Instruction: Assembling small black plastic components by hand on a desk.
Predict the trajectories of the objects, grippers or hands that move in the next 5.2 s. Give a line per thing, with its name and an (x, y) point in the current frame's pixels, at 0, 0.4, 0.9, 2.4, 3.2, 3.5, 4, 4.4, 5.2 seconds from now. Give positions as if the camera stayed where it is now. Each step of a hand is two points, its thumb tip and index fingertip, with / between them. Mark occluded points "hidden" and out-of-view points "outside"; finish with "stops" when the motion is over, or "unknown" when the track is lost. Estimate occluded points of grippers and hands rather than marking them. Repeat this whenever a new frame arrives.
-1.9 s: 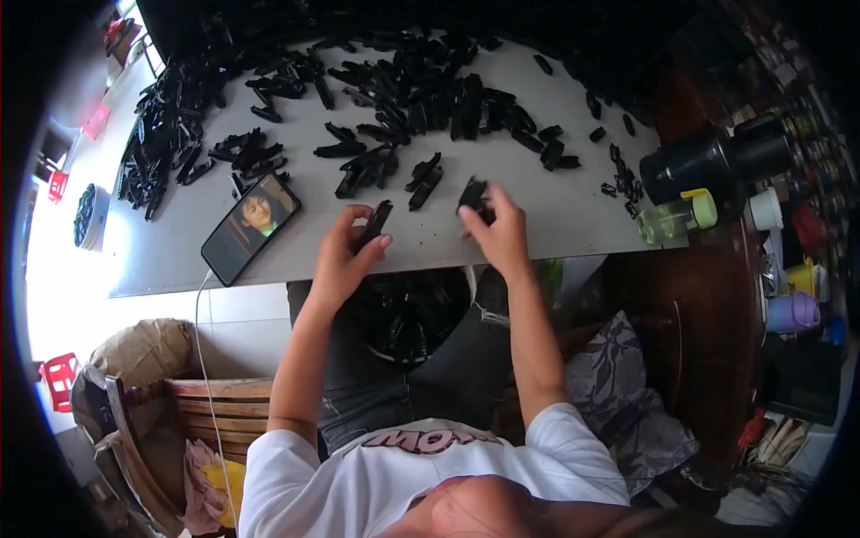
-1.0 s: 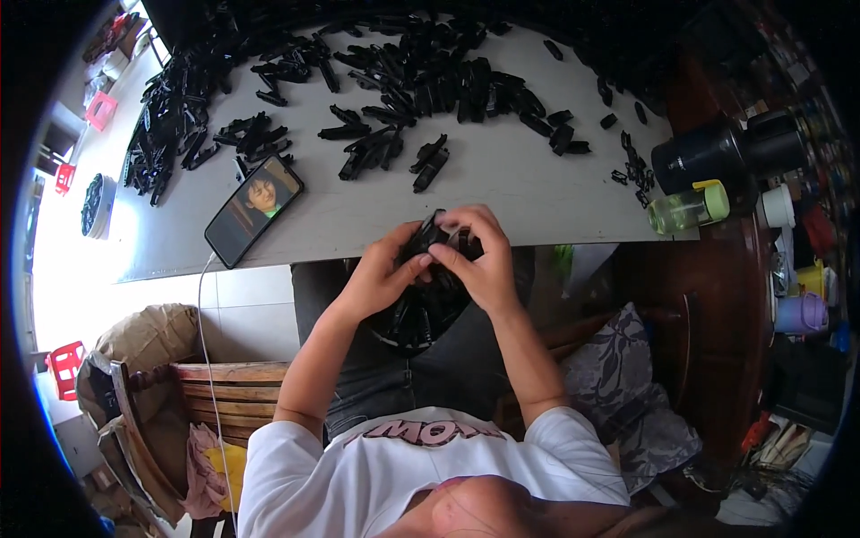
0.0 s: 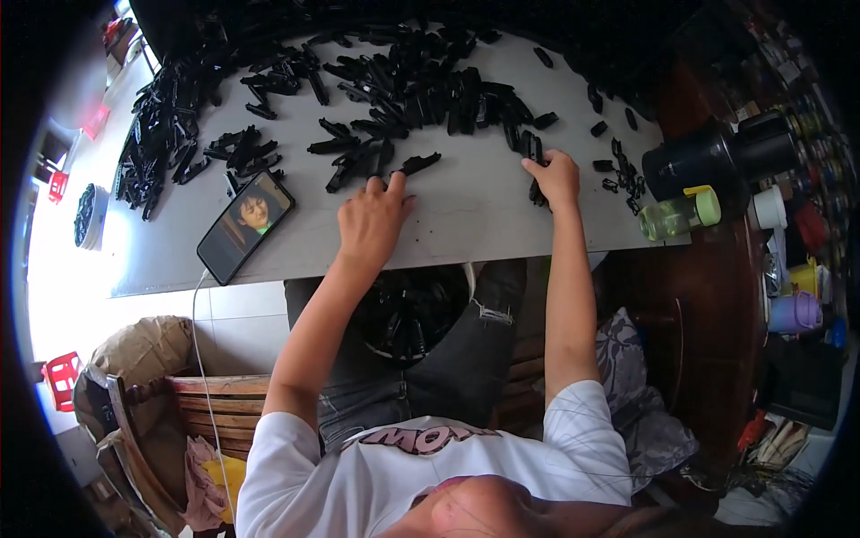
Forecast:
bunch of black plastic shells: (539, 190) (528, 190) (431, 245) hidden hidden hidden hidden hidden hidden
long black plastic piece: (400, 196) (385, 206) (403, 235) hidden hidden hidden hidden hidden hidden
long black plastic piece: (419, 164) (419, 164) (419, 164) (436, 178) (429, 240) (432, 236) hidden hidden hidden
black plastic shell: hidden (498, 160) (498, 160) (492, 157) (445, 246) (446, 229) hidden hidden hidden
black plastic shell: hidden (477, 138) (477, 138) (477, 138) (477, 138) (477, 138) (470, 154) (459, 192) (450, 262)
long black plastic piece: hidden (385, 159) (385, 159) (385, 159) (385, 159) (385, 159) (386, 185) (387, 205) (421, 257)
left hand: (405, 202)/(393, 188) (378, 218)/(375, 195) (409, 256)/(406, 247) (413, 183)/(426, 166) (437, 259)/(433, 230) (433, 247)/(428, 223) (396, 166)/(389, 153) (400, 208)/(395, 195) (424, 277)/(426, 247)
right hand: (525, 161)/(543, 161) (511, 170)/(530, 167) (420, 261)/(430, 236) (490, 163)/(505, 153) (449, 247)/(460, 221) (453, 221)/(453, 201) (484, 165)/(485, 148) (477, 197)/(468, 187) (427, 270)/(434, 230)

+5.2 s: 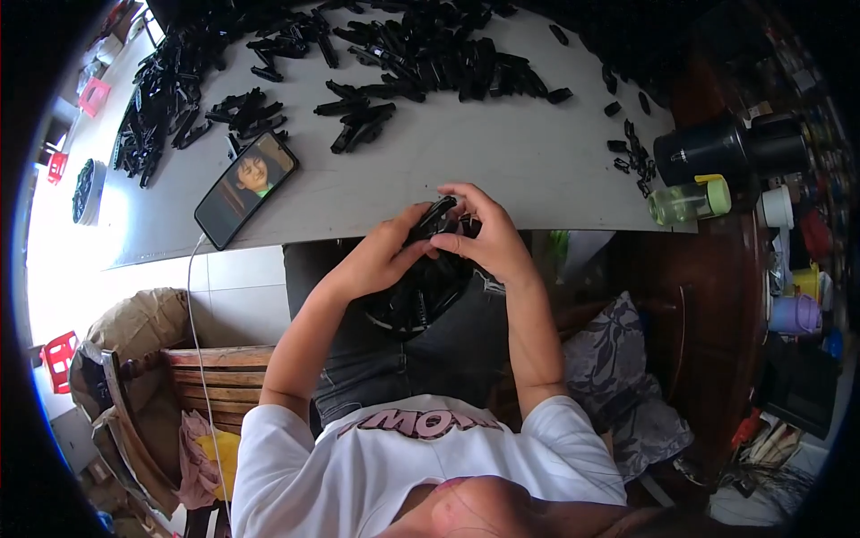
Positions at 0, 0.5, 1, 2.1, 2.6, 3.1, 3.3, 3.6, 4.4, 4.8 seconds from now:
long black plastic piece: hidden hidden hidden hidden hidden hidden (387, 171) (359, 175) stops
long black plastic piece: hidden hidden hidden hidden hidden hidden (371, 182) (382, 193) (413, 229) hidden
black plastic shell: hidden hidden hidden hidden hidden (433, 131) (434, 139) (432, 142) (432, 235) hidden
left hand: (431, 243)/(434, 212) (419, 290)/(417, 248) (410, 284)/(412, 228) (402, 272)/(413, 249) (386, 213)/(397, 179) (386, 194)/(389, 150) (385, 198)/(372, 162) (391, 192)/(380, 172) (422, 257)/(418, 228) (413, 207)/(406, 176)
right hand: (434, 236)/(443, 195) (421, 269)/(435, 247) (417, 245)/(433, 225) (540, 67)/(561, 58) (546, 73)/(557, 63) (440, 121)/(452, 94) (478, 116)/(481, 101) (452, 151)/(439, 134) (421, 240)/(430, 212) (473, 181)/(475, 168)

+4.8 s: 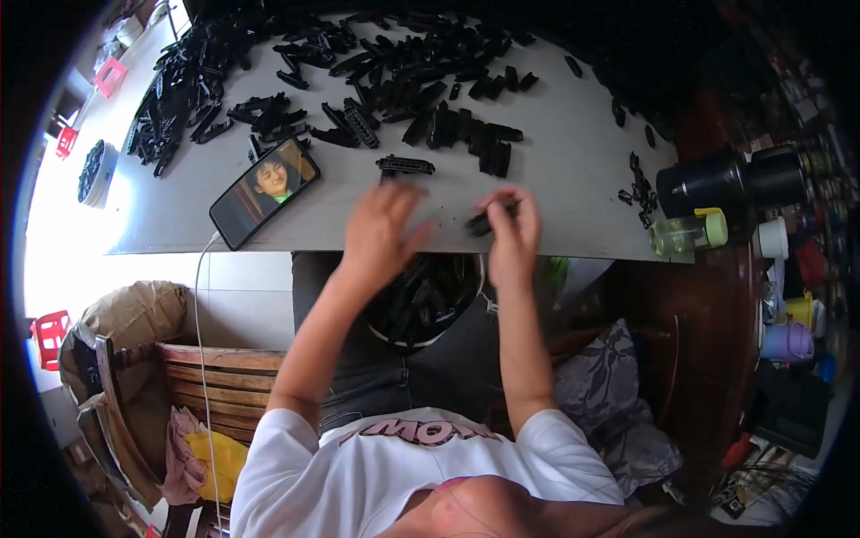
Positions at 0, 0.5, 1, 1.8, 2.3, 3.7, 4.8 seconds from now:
long black plastic piece: (406, 165) (407, 172) (443, 236) hidden hidden hidden hidden
long black plastic piece: (361, 126) (361, 126) (361, 126) (361, 126) (361, 126) hidden (434, 226)
left hand: (428, 227)/(424, 196) (412, 190)/(405, 170) (447, 252)/(445, 227) (367, 186)/(401, 165) (403, 222)/(392, 199) (351, 176)/(361, 148) (434, 251)/(436, 228)
right hand: (487, 206)/(489, 193) (492, 211)/(492, 193) (471, 237)/(465, 238) (501, 169)/(505, 160) (484, 213)/(478, 195) (469, 166)/(481, 153) (439, 245)/(442, 223)

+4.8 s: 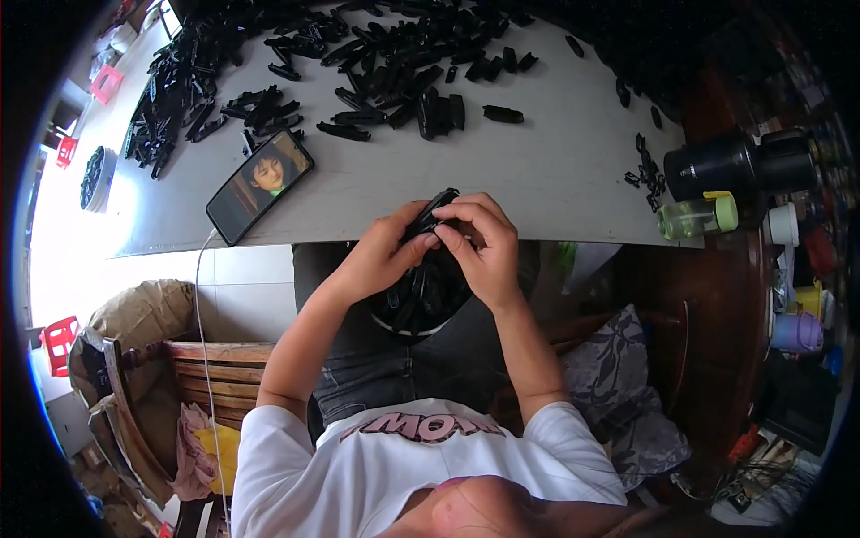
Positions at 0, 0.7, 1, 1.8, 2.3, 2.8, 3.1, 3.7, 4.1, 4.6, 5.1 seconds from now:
black plastic shell: (504, 114) (499, 115) (505, 150) (474, 227) hidden hidden hidden hidden hidden hidden hidden
long black plastic piece: (344, 132) (362, 144) (384, 167) (450, 216) hidden hidden hidden hidden hidden hidden hidden
long black plastic piece: (359, 118) (359, 118) (359, 118) (359, 118) (377, 139) (397, 161) (422, 196) hidden hidden hidden hidden
bunch of black plastic shells: (453, 113) (453, 113) (453, 113) (453, 113) (453, 113) (469, 171) (458, 203) (450, 267) hidden hidden hidden
long black plastic piece: hidden hidden hidden hidden hidden (354, 102) (354, 102) (354, 102) (367, 132) (386, 175) (424, 200)
black plastic shell: hidden hidden hidden hidden hidden (442, 120) (442, 120) (442, 120) (442, 120) (471, 162) (444, 205)
left hand: (432, 238)/(434, 214) (344, 152)/(348, 137) (380, 186)/(374, 165) (448, 243)/(451, 214) (345, 123)/(354, 106) (404, 184)/(395, 168) (424, 218)/(418, 188) (428, 275)/(432, 249) (344, 117)/(355, 89) (394, 189)/(385, 171) (430, 225)/(426, 199)
right hand: (437, 232)/(439, 209) (513, 132)/(513, 112) (507, 164)/(510, 149) (451, 223)/(458, 206) (464, 107)/(474, 102) (457, 159)/(458, 142) (432, 208)/(443, 192) (442, 266)/(446, 258) (452, 137)/(456, 117) (467, 157)/(473, 138) (442, 207)/(458, 180)

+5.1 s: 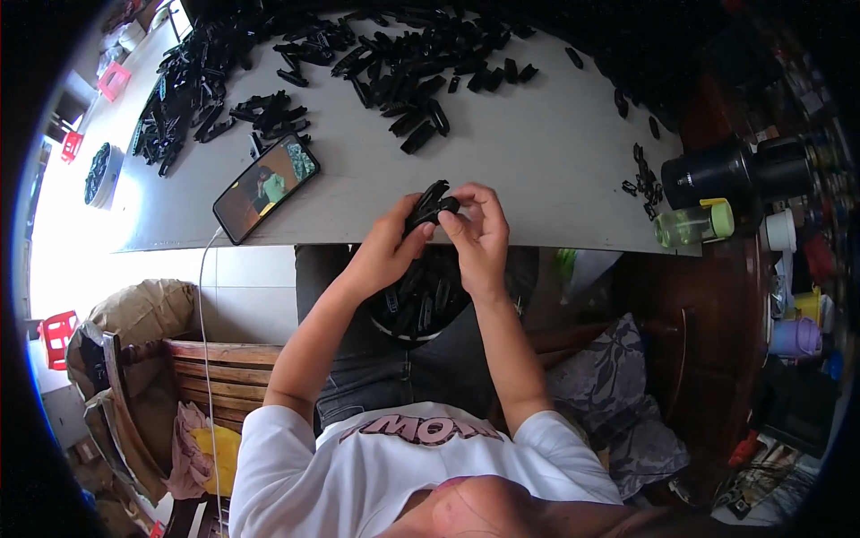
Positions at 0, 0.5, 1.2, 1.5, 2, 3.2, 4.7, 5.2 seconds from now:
black plastic shell: (418, 137) (418, 137) (421, 154) (459, 174) (450, 200) hidden hidden hidden
long black plastic piece: (361, 91) (361, 91) (368, 121) (401, 155) (432, 190) hidden hidden hidden
long black plastic piece: hidden hidden hidden hidden hidden hidden (390, 213) (418, 274)
left hand: (430, 230)/(427, 205) (425, 221)/(426, 192) (352, 128)/(350, 117) (402, 173)/(400, 165) (432, 215)/(433, 189) (402, 86)/(389, 65) (395, 226)/(388, 196) (418, 294)/(420, 267)
right hand: (442, 212)/(458, 186) (426, 200)/(429, 175) (437, 163)/(432, 148) (461, 175)/(463, 155) (443, 193)/(451, 174) (459, 154)/(445, 125) (418, 236)/(415, 210) (426, 285)/(439, 260)

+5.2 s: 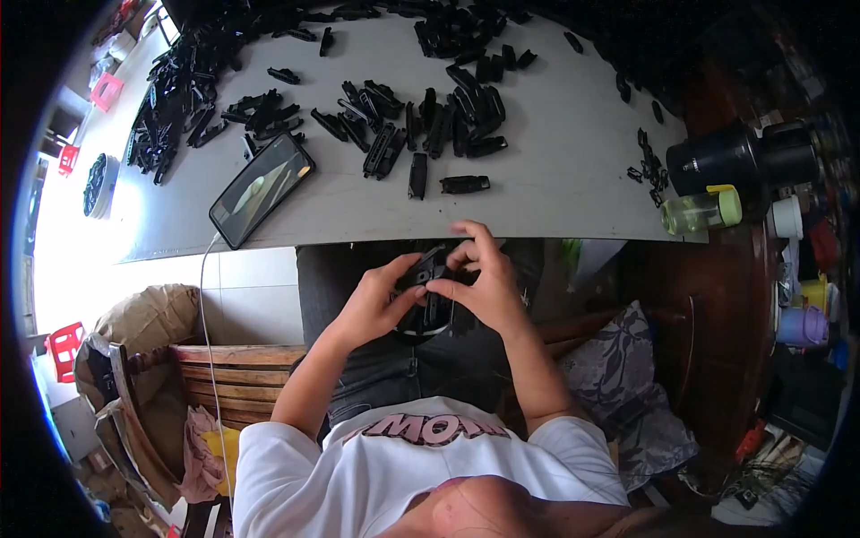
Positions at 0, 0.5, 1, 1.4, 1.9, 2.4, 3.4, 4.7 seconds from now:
black plastic shell: (465, 184) (465, 184) (461, 185) (450, 215) (444, 210) hidden hidden hidden
long black plastic piece: (379, 151) (379, 151) (358, 153) (427, 215) (429, 214) hidden hidden hidden
long black plastic piece: (392, 153) (392, 153) (392, 153) (392, 153) (392, 153) (386, 184) hidden hidden
black plastic shell: (418, 175) (418, 175) (418, 175) (418, 175) (418, 175) (446, 187) hidden hidden
left hand: (421, 290)/(423, 263) (387, 211)/(382, 194) (360, 164)/(357, 150) (432, 234)/(423, 207) (414, 221)/(412, 199) (394, 195)/(386, 169) (361, 159)/(362, 138) (436, 262)/(429, 229)
right hand: (430, 282)/(442, 255) (457, 239)/(463, 217) (465, 199)/(466, 183) (431, 228)/(439, 216) (435, 208)/(443, 197) (438, 191)/(441, 164) (496, 163)/(502, 151) (446, 250)/(452, 235)

